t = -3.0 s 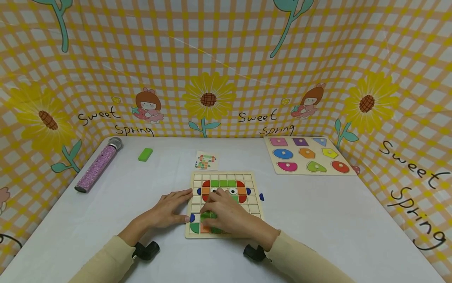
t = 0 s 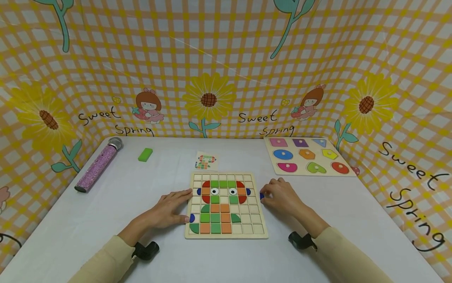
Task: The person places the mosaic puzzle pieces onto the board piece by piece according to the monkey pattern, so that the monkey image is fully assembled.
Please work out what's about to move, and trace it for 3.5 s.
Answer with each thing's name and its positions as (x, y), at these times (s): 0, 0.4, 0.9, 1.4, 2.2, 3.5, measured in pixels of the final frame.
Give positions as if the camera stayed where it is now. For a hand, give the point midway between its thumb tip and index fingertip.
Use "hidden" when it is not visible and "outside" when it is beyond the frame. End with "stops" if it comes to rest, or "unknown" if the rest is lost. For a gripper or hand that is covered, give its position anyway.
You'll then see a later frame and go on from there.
blue semicircle puzzle piece: (262, 196) (261, 194) (241, 202) (214, 206) (195, 206) (193, 208)
right hand: (273, 197) (271, 195) (251, 204) (225, 208) (206, 207) (208, 211)

